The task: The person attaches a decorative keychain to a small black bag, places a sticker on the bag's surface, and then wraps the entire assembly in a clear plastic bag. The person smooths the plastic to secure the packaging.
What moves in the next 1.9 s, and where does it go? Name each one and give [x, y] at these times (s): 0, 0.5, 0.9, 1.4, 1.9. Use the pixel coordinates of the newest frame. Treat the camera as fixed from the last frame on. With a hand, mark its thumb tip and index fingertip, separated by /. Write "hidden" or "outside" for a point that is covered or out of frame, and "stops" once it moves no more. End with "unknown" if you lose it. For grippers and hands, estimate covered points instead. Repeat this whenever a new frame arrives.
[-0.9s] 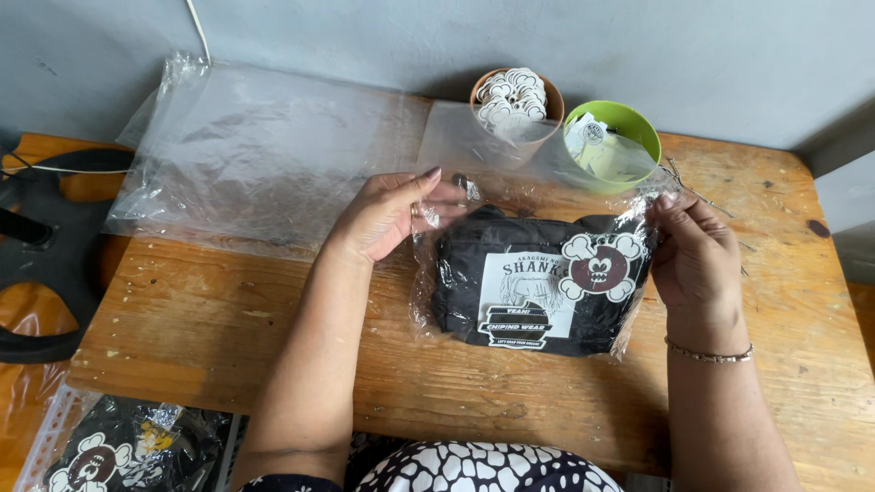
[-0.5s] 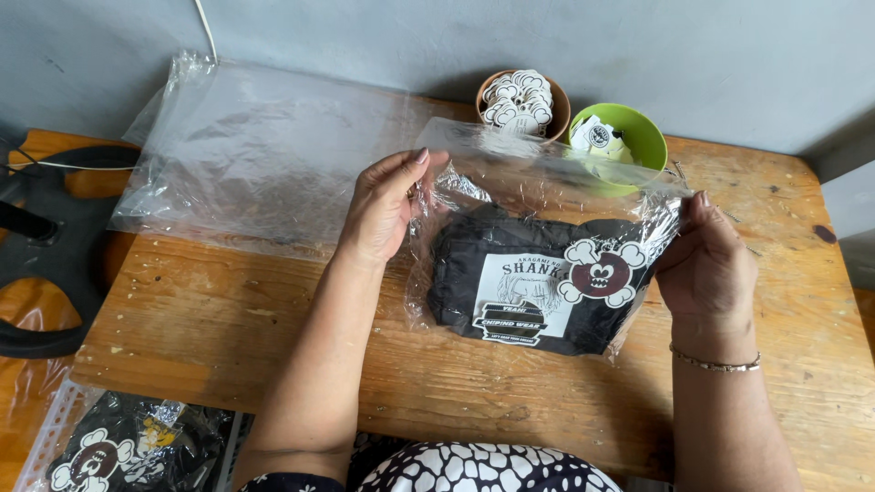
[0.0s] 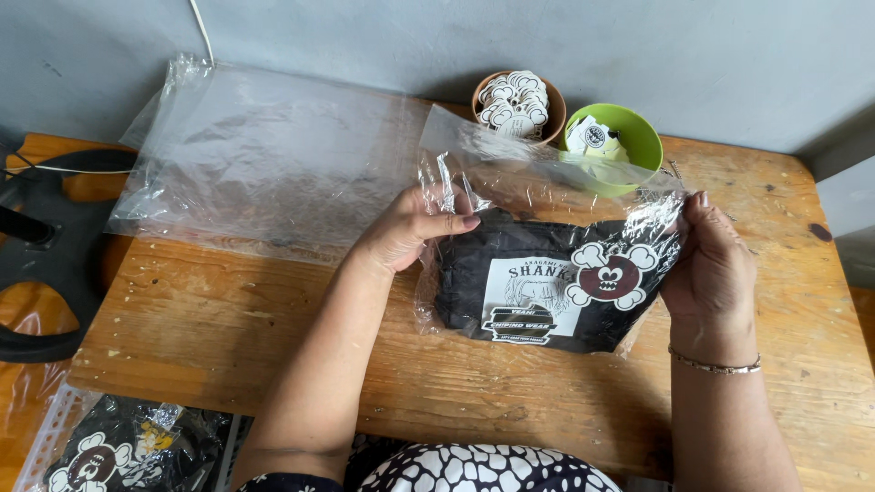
small black bag with skull keychain and sticker in clear plastic wrapper: [544, 271] [529, 262] [533, 266] [525, 269] [523, 295]
left hand: [472, 225]/[465, 214] [457, 201]/[454, 195] [456, 208]/[446, 205] [453, 207]/[445, 202] [458, 222]/[454, 218]
right hand: [692, 201]/[691, 215] [654, 229]/[649, 213] [688, 213]/[682, 232] [661, 251]/[690, 202] [588, 326]/[610, 270]

